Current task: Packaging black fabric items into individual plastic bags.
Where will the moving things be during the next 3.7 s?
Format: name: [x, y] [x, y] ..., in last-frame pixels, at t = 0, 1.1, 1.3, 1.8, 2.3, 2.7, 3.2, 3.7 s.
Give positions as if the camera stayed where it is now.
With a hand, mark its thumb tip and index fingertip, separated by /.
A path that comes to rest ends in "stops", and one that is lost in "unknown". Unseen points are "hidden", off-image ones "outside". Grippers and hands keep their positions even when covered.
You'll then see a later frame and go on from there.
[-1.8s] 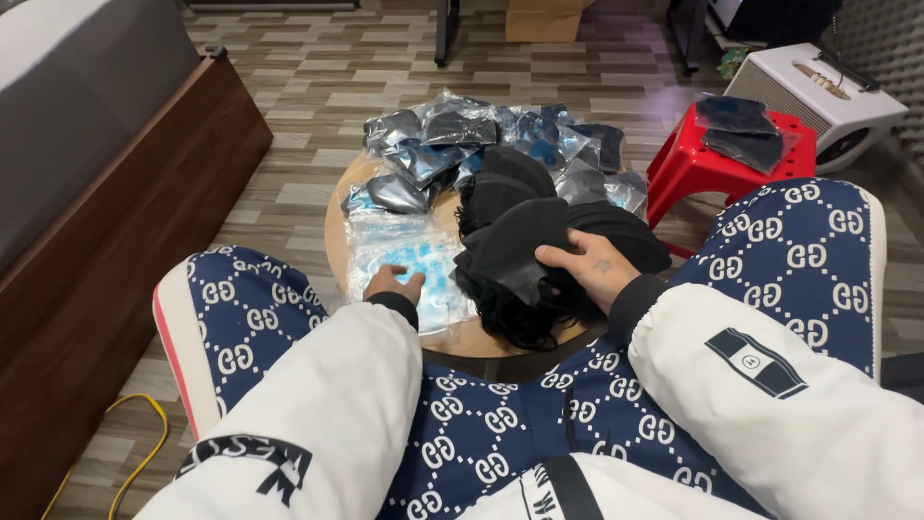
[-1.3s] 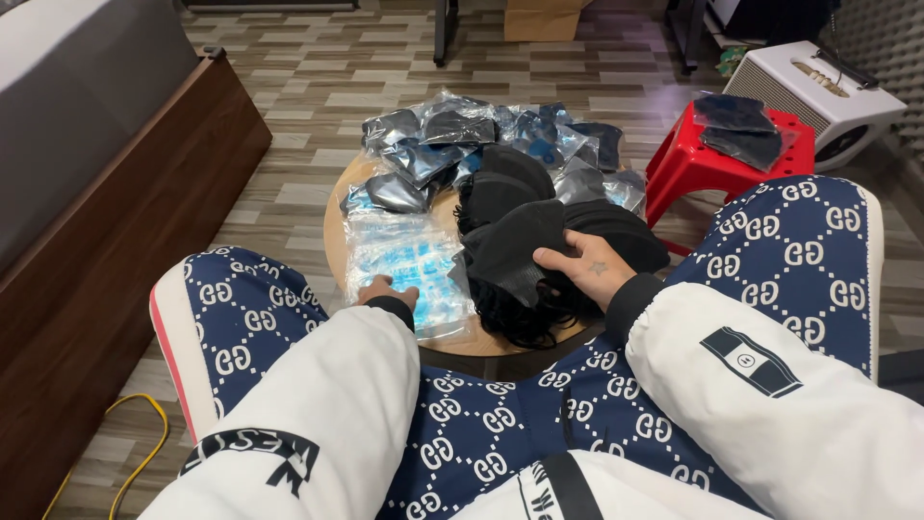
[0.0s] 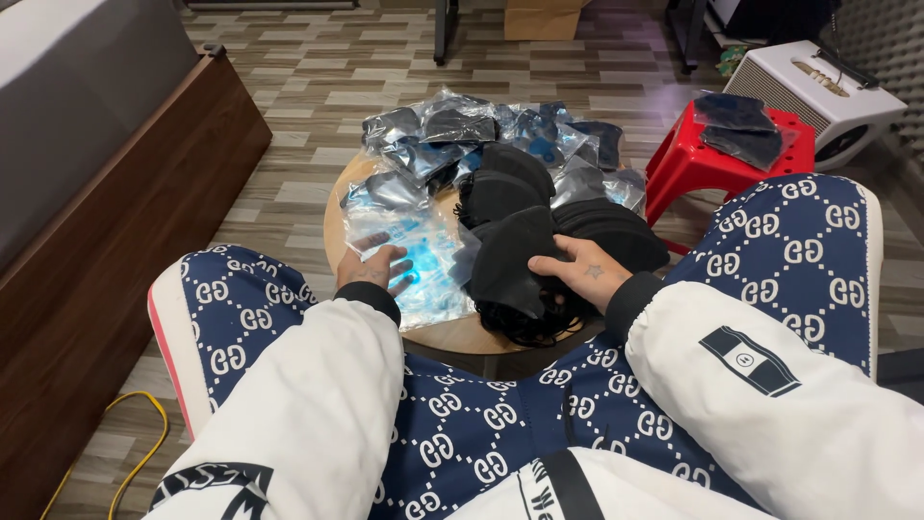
stack of black fabric masks: [513, 260] [510, 214] [509, 242] [513, 267] [509, 246] [506, 253] [513, 266] [503, 278]
clear plastic bag: [404, 243] [492, 288] [500, 286] [501, 267] [519, 242] [516, 249] [517, 256] [505, 265]
left hand: [401, 248]/[385, 242] [477, 276]/[468, 267] [484, 272]/[475, 260] [497, 260]/[489, 241] [463, 248]/[439, 230] [480, 254]/[470, 246] [468, 243]/[457, 225] [469, 268]/[462, 257]
right hand: [528, 263]/[530, 253] [531, 236]/[532, 225] [525, 250]/[515, 234] [519, 264]/[506, 252] [539, 241]/[537, 239] [510, 239]/[513, 233] [526, 245]/[529, 247] [555, 206]/[556, 226]

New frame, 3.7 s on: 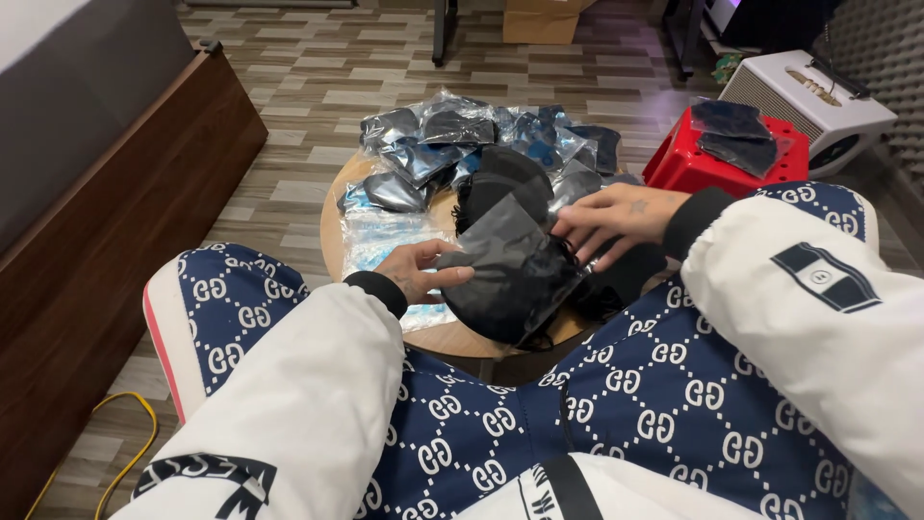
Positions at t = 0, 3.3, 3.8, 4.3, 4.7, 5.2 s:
left hand: [471, 271]/[465, 260] [468, 267]/[466, 266] [463, 279]/[459, 278] [407, 245]/[419, 290] [418, 250]/[435, 288] [435, 268]/[449, 294]

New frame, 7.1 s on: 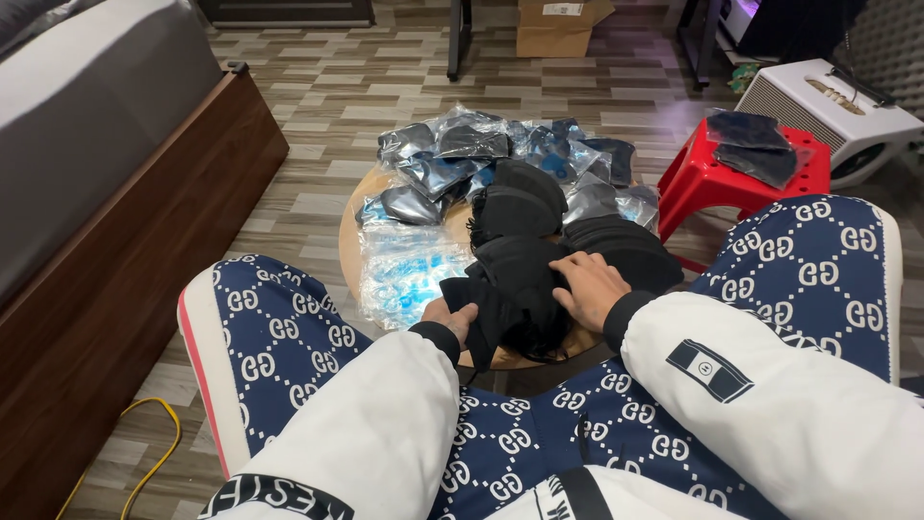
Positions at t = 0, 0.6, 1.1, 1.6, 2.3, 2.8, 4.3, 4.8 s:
bunch of black fabric masks: [476, 309] [478, 309] [461, 295] [489, 294] [503, 303] [515, 285] [469, 300] [472, 303]
black fabric mask: [523, 266] [524, 269] [554, 254] [514, 290] [508, 301] hidden hidden hidden
left hand: [474, 302]/[465, 304] [475, 301]/[467, 299] [459, 284]/[447, 286] [480, 279]/[481, 281] [494, 279]/[485, 290] [509, 344]/[494, 321] [460, 291]/[442, 295] [461, 294]/[445, 298]
right hand: [558, 290]/[556, 263] [564, 266]/[570, 246] [592, 244]/[593, 236] [542, 281]/[542, 273] [539, 278]/[541, 272] [562, 250]/[564, 244] [545, 300]/[540, 291] [546, 293]/[545, 285]

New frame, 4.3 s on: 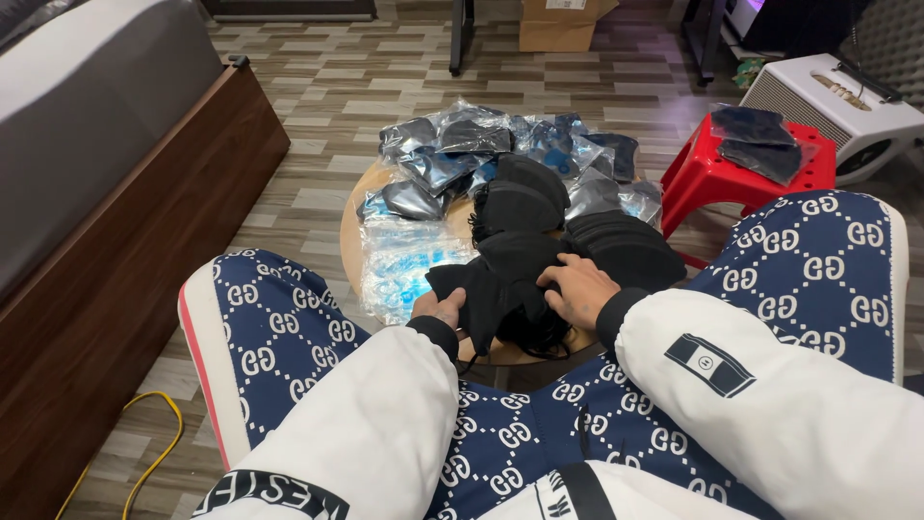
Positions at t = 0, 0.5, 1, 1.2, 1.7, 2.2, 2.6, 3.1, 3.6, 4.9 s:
bunch of black fabric masks: [471, 295] [474, 297] [469, 292] [460, 289] [483, 281] [506, 293] [507, 292] [507, 293] [513, 296] [476, 291]
black fabric mask: [523, 261] [522, 261] [520, 258] [534, 246] [505, 291] [511, 294] hidden hidden hidden hidden
left hand: [462, 286]/[444, 289] [463, 289]/[446, 292] [461, 285]/[445, 289] [449, 277]/[436, 283] [485, 274]/[478, 281] [487, 261]/[491, 278] [488, 260]/[479, 271] [453, 239]/[476, 237] [516, 311]/[504, 307] [469, 287]/[460, 290]
right hand: [547, 294]/[542, 285] [548, 287]/[547, 279] [556, 272]/[561, 254] [575, 244]/[574, 233] [536, 276]/[527, 266] [541, 280]/[547, 275] [540, 274]/[541, 263] [535, 272]/[524, 273] [540, 266]/[533, 262] [552, 293]/[548, 270]

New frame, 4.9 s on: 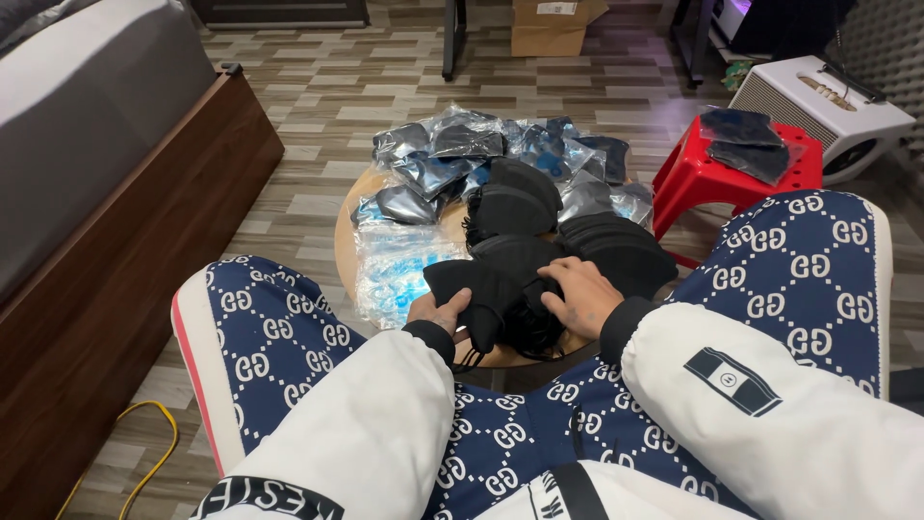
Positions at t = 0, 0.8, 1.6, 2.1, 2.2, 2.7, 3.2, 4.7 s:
bunch of black fabric masks: [472, 295] [464, 295] [464, 295] [459, 292] [454, 293] [477, 278] [508, 295] [483, 303]
black fabric mask: [517, 261] [517, 261] [517, 261] [514, 266] [517, 269] [509, 295] [511, 293] hidden
left hand: [464, 290]/[456, 294] [457, 288]/[445, 289] [460, 289]/[446, 290] [453, 288]/[440, 291] [449, 285]/[437, 288] [469, 276]/[464, 282] [478, 249]/[485, 277] [456, 287]/[451, 296]
right hand: [546, 295]/[542, 273] [538, 302]/[538, 289] [541, 289]/[550, 265] [544, 276]/[548, 256] [549, 263]/[549, 253] [541, 267]/[534, 266] [546, 275]/[549, 274] [548, 287]/[543, 279]

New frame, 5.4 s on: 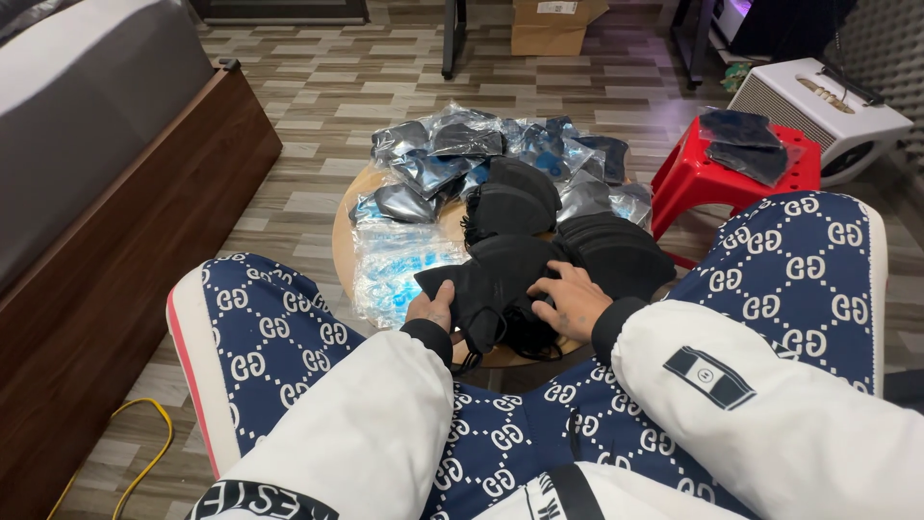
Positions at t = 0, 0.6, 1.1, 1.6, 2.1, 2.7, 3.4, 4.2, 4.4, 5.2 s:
bunch of black fabric masks: [465, 296] [464, 297] [457, 284] [492, 293] [501, 293] [504, 296] [473, 301] [464, 297] [465, 298] [451, 289]
black fabric mask: [514, 263] [516, 264] [532, 277] [504, 290] [504, 293] hidden hidden hidden hidden hidden
black fabric mask: hidden hidden hidden hidden hidden hidden [513, 261] [513, 261] [512, 265] [534, 248]
left hand: [449, 279]/[437, 288] [449, 278]/[439, 288] [442, 267]/[435, 277] [486, 269]/[489, 285] [487, 256]/[475, 278] [447, 246]/[476, 242] [453, 282]/[444, 292] [449, 279]/[439, 287] [449, 279]/[438, 288] [434, 273]/[429, 280]
right hand: [536, 305]/[533, 294] [549, 272]/[553, 258] [570, 255]/[565, 247] [538, 287]/[541, 277] [535, 280]/[537, 269] [526, 274]/[516, 286] [535, 289]/[534, 271] [532, 299]/[531, 288] [533, 296]/[541, 284] [573, 240]/[572, 228]

